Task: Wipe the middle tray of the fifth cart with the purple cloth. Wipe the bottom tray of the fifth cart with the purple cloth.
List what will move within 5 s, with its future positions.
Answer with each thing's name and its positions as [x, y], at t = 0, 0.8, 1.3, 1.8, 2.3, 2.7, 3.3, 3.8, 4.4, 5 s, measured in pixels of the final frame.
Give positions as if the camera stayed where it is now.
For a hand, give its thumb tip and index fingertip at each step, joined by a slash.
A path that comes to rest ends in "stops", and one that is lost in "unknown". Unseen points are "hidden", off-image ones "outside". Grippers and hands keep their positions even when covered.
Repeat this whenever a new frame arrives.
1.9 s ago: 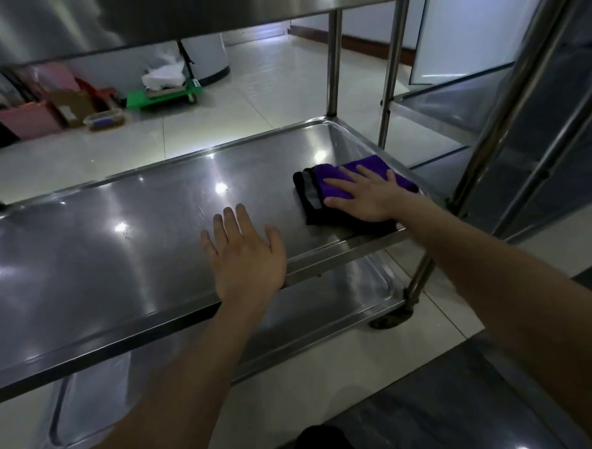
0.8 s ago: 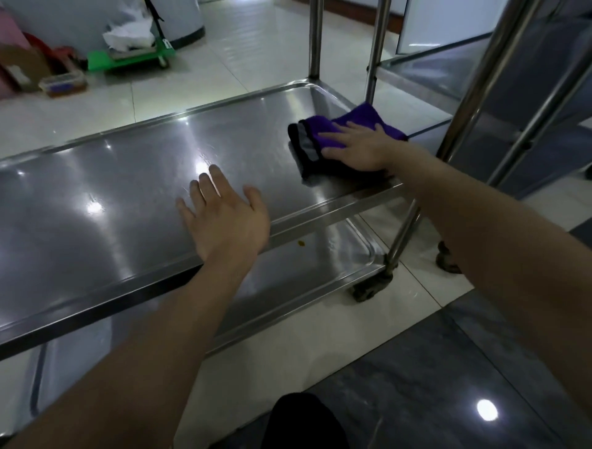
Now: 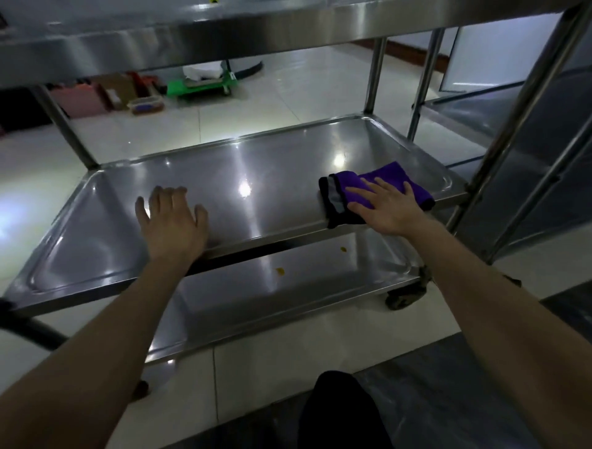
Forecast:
purple cloth with black trim: [373, 193] [233, 217] [204, 249] [174, 264] [165, 362] [181, 325] [181, 325] [165, 291] [168, 303] [198, 320]
left hand: [195, 208]/[179, 195] [112, 228]/[96, 221] [131, 227]/[140, 231] [116, 277]/[97, 263] [116, 360]/[114, 360] [145, 328]/[149, 311] [96, 326]/[96, 337] [91, 334]/[90, 346] [97, 334]/[90, 349] [87, 336]/[64, 360]
right hand: [352, 202]/[351, 187] [197, 232]/[203, 211] [232, 210]/[238, 191] [218, 251]/[225, 236] [202, 347]/[211, 335] [213, 321]/[225, 301] [152, 348]/[165, 320] [134, 309]/[145, 288] [138, 324]/[150, 302] [187, 326]/[185, 307]

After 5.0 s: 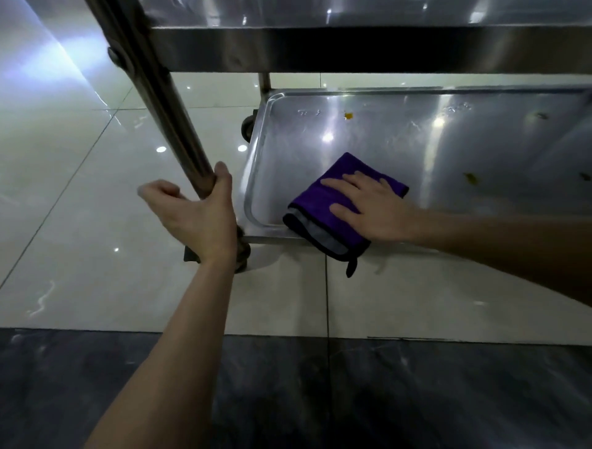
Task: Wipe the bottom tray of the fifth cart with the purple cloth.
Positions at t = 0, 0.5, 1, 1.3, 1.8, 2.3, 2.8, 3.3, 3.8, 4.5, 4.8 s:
purple cloth with black trim: [344, 204] [356, 206] [398, 209] [465, 207] [403, 187] [395, 189] [549, 202] outside [565, 208] [554, 205] outside
left hand: [216, 169]/[185, 192] [288, 179]/[279, 174] [326, 174]/[315, 169] [337, 178]/[325, 177] [340, 179]/[329, 169] [351, 183]/[341, 168] [449, 182]/[424, 169] [481, 197]/[460, 181] [487, 195]/[459, 178] [518, 193]/[484, 173] [508, 194]/[469, 175]
right hand: [331, 206]/[326, 182] [320, 210]/[334, 181] [352, 213]/[370, 179] [436, 205]/[437, 176] [381, 194]/[373, 168] [368, 196]/[359, 170] [511, 199]/[519, 171] outside [533, 215]/[528, 183] [532, 211]/[523, 182] outside

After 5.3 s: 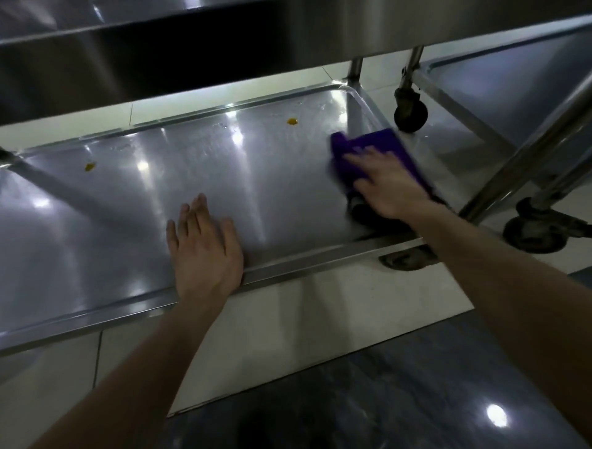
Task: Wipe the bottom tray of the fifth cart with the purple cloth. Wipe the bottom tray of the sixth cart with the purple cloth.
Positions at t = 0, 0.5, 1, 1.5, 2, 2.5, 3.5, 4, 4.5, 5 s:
purple cloth with black trim: [379, 176] [305, 194] [320, 174] [372, 199] [300, 213] [191, 198] [94, 228] [57, 306] outside hidden
left hand: [221, 221]/[199, 202] [219, 219]/[195, 196] [223, 217]/[200, 196] [221, 217]/[194, 198] [115, 237]/[105, 226] [91, 236]/[84, 225] outside outside outside unknown
right hand: [356, 180]/[347, 153] [295, 211]/[272, 189] [288, 182]/[279, 157] [332, 209]/[332, 176] [276, 223]/[263, 194] [165, 214]/[147, 196] [60, 246]/[50, 220] [51, 312]/[8, 312] outside unknown

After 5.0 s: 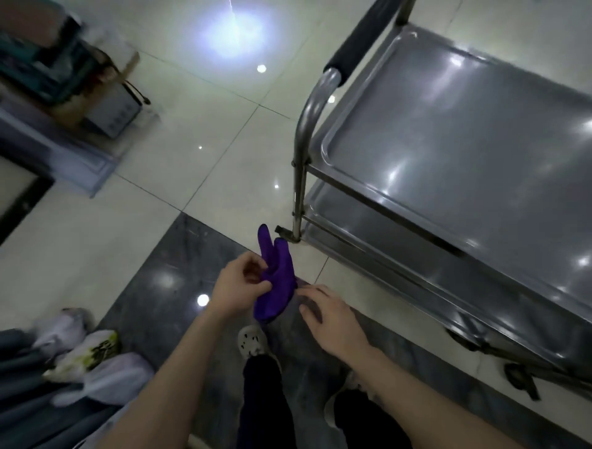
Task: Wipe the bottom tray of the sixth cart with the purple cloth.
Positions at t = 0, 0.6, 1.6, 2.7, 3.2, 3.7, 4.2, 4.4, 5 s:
purple cloth with black trim: [276, 276] [149, 163] outside outside outside outside outside outside outside
left hand: [266, 288]/[266, 272] [101, 154]/[109, 132] outside outside outside outside outside outside outside
right hand: [302, 305]/[296, 292] [179, 150]/[190, 144] outside outside outside outside outside outside outside

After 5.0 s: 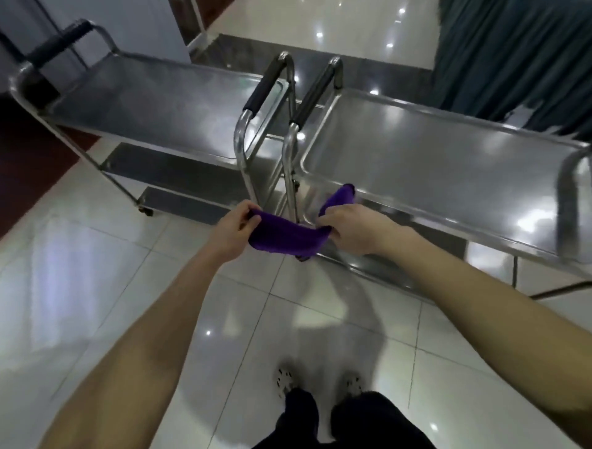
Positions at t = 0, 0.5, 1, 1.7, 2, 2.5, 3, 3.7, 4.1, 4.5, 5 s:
purple cloth with black trim: [296, 233] [363, 256] [351, 261] [313, 268] [316, 269] [329, 254] [329, 251] [329, 220] [318, 245] [357, 242] [322, 239]
left hand: [257, 217]/[262, 216] [348, 226]/[352, 225] [350, 258]/[343, 245] [308, 251]/[310, 249] [312, 252]/[311, 246] [319, 243]/[322, 239] [305, 234]/[303, 238] [301, 238]/[299, 242] stops
right hand: [335, 232]/[322, 233] [372, 247]/[383, 234] [357, 252]/[352, 253] [330, 263]/[331, 259] [333, 265]/[332, 265] [340, 253]/[352, 244] [315, 252]/[325, 241] [315, 220]/[322, 209] [305, 246]/[308, 235] [347, 239]/[353, 230] [313, 242]/[314, 232]

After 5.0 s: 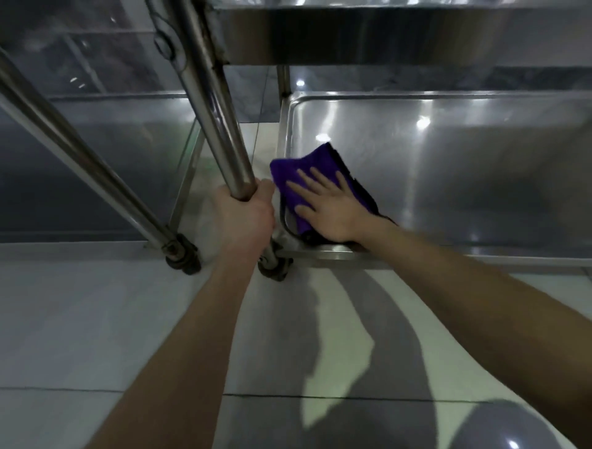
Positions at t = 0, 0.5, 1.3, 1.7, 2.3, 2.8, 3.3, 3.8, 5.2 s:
purple cloth with black trim: [319, 191] [410, 211] [418, 147] [419, 199] [415, 200] [550, 198] [555, 163] [516, 199] outside
left hand: [268, 188]/[260, 200] [315, 206]/[284, 219] [354, 198]/[331, 177] [357, 197]/[326, 173] [358, 194]/[324, 170] [456, 185]/[416, 166] [481, 195]/[445, 174] [487, 190]/[452, 167] [586, 193]/[545, 175]
right hand: [298, 204]/[291, 181] [382, 229]/[373, 198] [391, 153]/[385, 135] [411, 216]/[387, 194] [399, 220]/[378, 193] [518, 202]/[515, 174] [532, 170]/[530, 144] [495, 215]/[480, 187] outside/[588, 202]

